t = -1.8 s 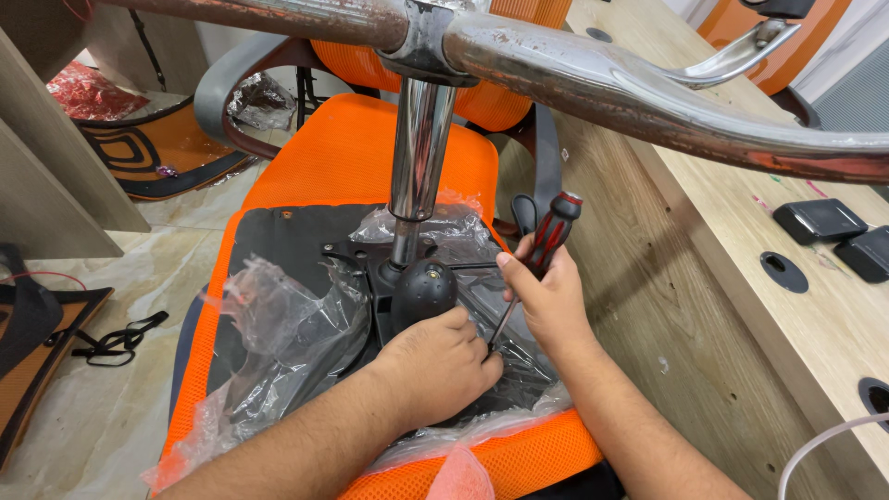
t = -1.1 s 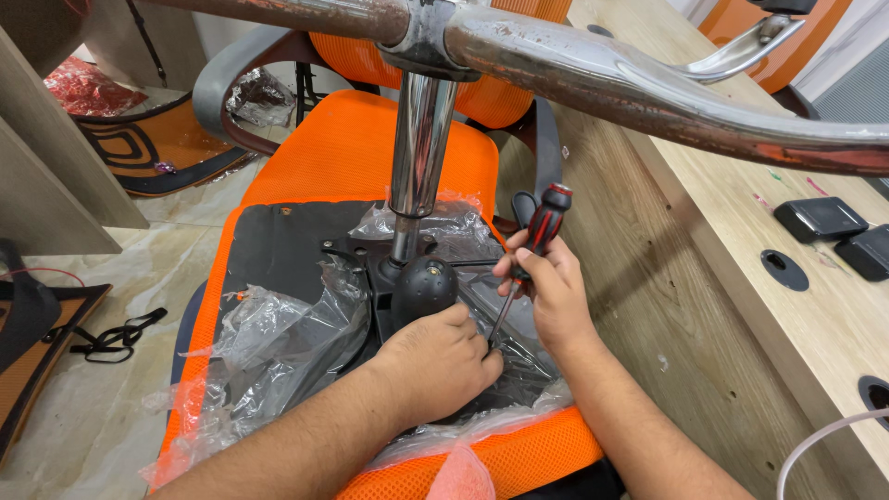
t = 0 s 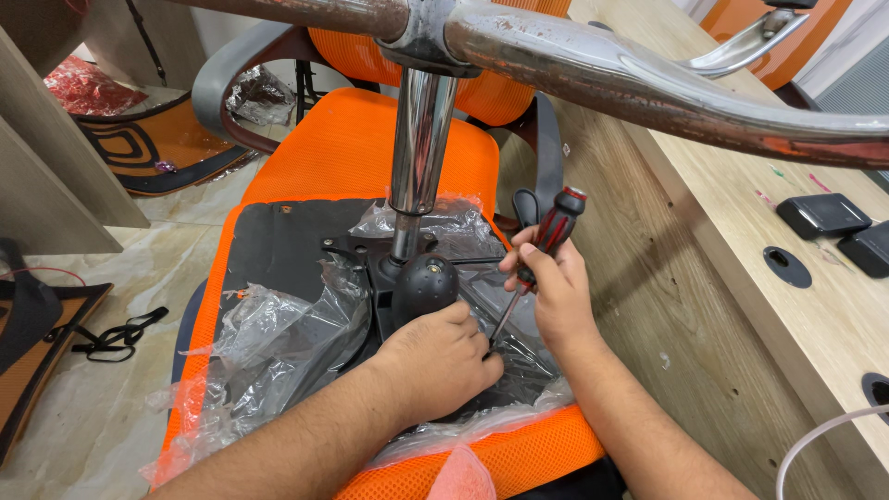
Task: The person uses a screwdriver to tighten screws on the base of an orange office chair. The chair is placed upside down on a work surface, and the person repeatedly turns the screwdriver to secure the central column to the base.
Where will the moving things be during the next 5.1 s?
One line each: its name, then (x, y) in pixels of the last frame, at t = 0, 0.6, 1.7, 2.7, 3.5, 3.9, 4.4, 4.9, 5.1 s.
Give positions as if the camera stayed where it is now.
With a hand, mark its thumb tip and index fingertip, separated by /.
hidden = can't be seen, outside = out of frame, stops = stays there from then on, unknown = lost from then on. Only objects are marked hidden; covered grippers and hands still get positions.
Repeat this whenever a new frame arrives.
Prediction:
red and black screwdriver: (538, 256) (536, 260) (517, 258) (526, 257) (522, 256) (520, 256) (509, 253) (512, 253) (516, 254)
right hand: (527, 247)/(520, 240) (528, 259)/(514, 243) (517, 257)/(506, 243) (527, 250)/(517, 239) (513, 255)/(513, 238) (540, 252)/(515, 226) (536, 237)/(508, 227) (537, 233)/(508, 246) (519, 244)/(519, 243)

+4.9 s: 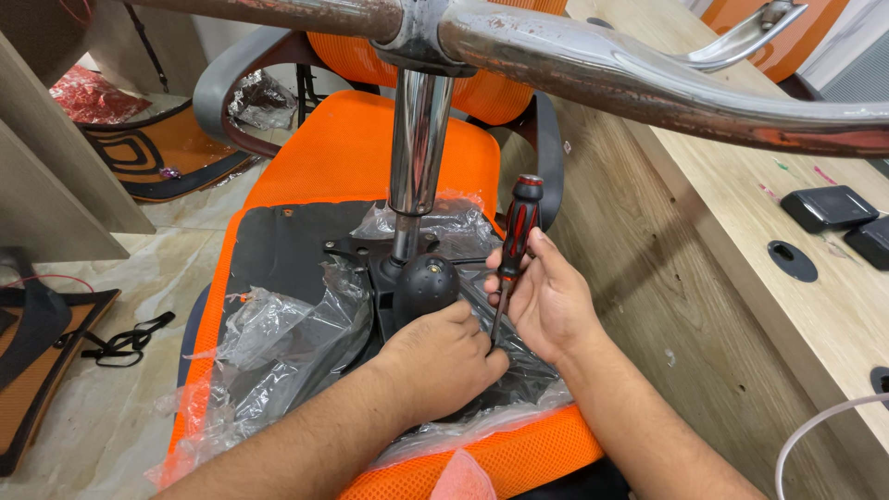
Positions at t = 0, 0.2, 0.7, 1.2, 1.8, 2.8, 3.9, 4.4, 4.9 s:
right hand: (538, 231)/(509, 244) (520, 242)/(520, 241) (527, 242)/(509, 242) (543, 233)/(528, 249) (524, 243)/(522, 245) (529, 245)/(508, 236) (554, 233)/(513, 235) (560, 230)/(521, 230) (534, 239)/(516, 228)

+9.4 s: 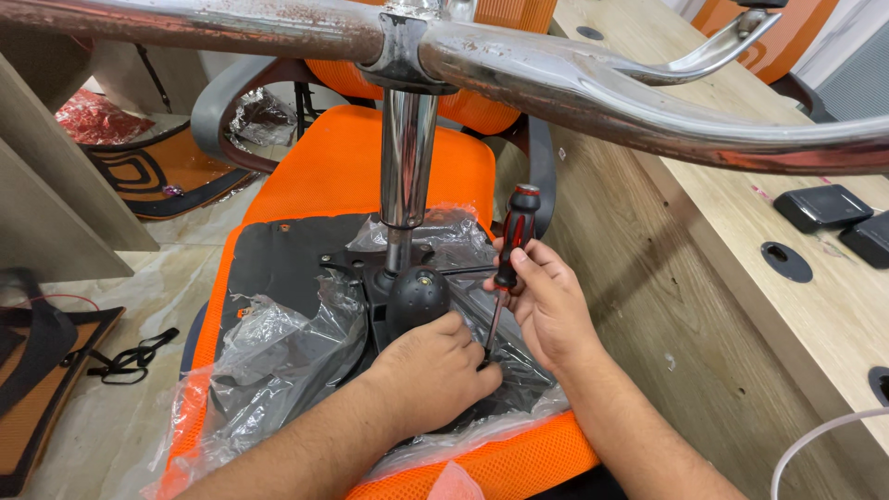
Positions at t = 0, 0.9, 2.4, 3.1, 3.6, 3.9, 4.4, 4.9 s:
red and black screwdriver: (508, 264) (519, 265) (496, 270) (515, 261) (490, 268) (483, 291) (490, 318) (522, 258)
right hand: (521, 251)/(503, 245) (524, 248)/(513, 245) (512, 256)/(488, 253) (523, 255)/(511, 242) (488, 274)/(489, 257) (489, 301)/(490, 280) (484, 327)/(491, 307) (521, 276)/(521, 260)

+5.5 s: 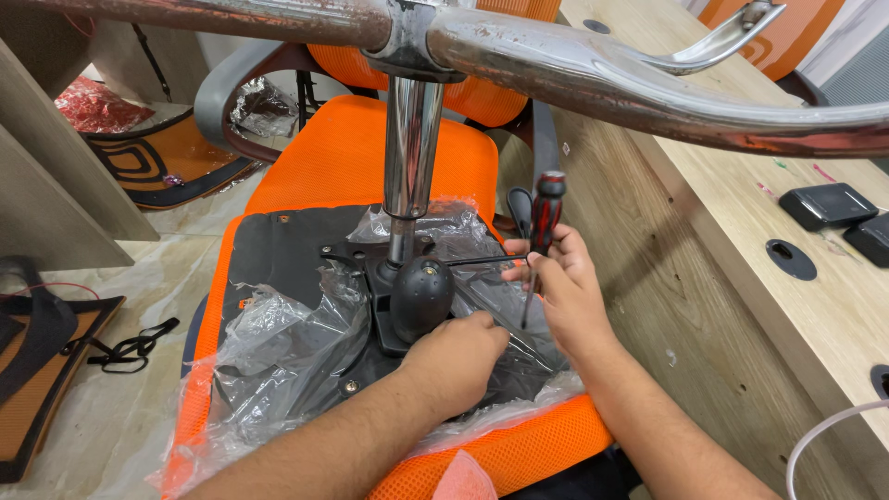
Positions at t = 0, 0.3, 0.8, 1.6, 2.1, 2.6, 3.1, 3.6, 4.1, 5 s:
red and black screwdriver: (539, 246) (544, 230) (557, 253) (541, 256) (539, 254) (531, 256) (529, 256) (543, 256) (538, 252) (533, 254)
left hand: (476, 367)/(495, 354) (485, 360)/(494, 351) (481, 350)/(486, 328) (481, 351)/(493, 301) (495, 356)/(492, 312) (477, 351)/(487, 306) (467, 365)/(472, 339) stops
right hand: (536, 256)/(535, 228) (551, 234)/(547, 201) (560, 258)/(557, 221) (539, 261)/(542, 226) (533, 260)/(534, 227) (523, 263)/(527, 227) (510, 265)/(529, 227) (530, 260)/(544, 231) (520, 255)/(536, 229) (519, 267)/(531, 234)

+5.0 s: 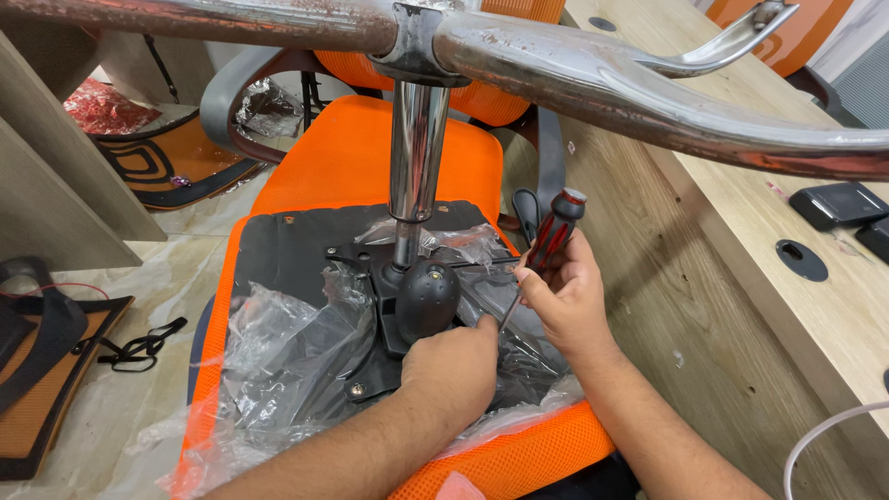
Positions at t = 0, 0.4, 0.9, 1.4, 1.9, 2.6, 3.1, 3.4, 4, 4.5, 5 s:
right hand: (522, 273)/(534, 240) (526, 273)/(520, 249) (512, 269)/(523, 249) (524, 281)/(524, 246) (511, 281)/(530, 238) (513, 279)/(522, 240) (524, 285)/(518, 244) (503, 280)/(512, 256) (516, 273)/(523, 251) (513, 272)/(526, 262) (512, 272)/(510, 243)

